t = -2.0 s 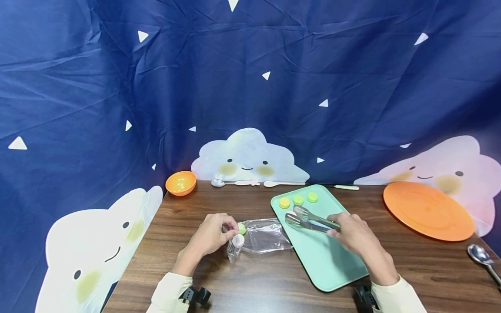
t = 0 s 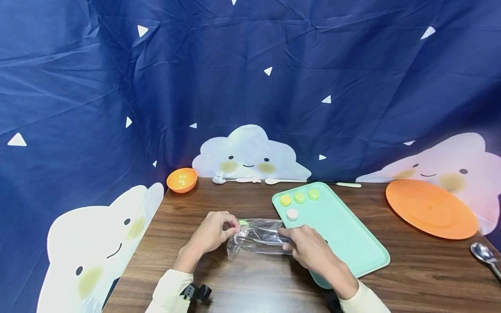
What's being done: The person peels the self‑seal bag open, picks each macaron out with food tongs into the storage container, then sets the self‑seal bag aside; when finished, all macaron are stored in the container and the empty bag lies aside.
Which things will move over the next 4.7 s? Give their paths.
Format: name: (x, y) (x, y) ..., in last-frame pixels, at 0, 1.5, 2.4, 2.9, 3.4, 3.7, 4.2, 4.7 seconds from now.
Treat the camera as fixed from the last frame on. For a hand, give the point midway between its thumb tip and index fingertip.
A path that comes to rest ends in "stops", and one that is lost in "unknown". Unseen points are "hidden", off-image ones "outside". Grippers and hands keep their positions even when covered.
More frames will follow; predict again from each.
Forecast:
metal food tongs: (268, 238) (267, 239) (278, 239) (283, 234) (268, 233) (268, 235) (277, 238) (289, 236)
pale pink macaron: (240, 237) hidden hidden (247, 228) (243, 225) (245, 231) (251, 235) (262, 233)
green macaron: (243, 224) hidden (239, 230) (237, 231) stops
right hand: (287, 238) (288, 244) (303, 242) (305, 240) (287, 241) (289, 241) (302, 245) (311, 242)

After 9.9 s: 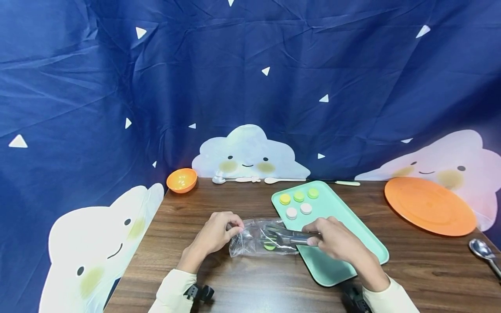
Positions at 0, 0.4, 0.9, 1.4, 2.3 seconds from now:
metal food tongs: (294, 237) (299, 239) (301, 240) (316, 227) (346, 210)
green macaron: (269, 244) (275, 241) (277, 243) (287, 231) (315, 206)
right hand: (309, 238) (316, 238) (320, 238) (338, 230) (369, 216)

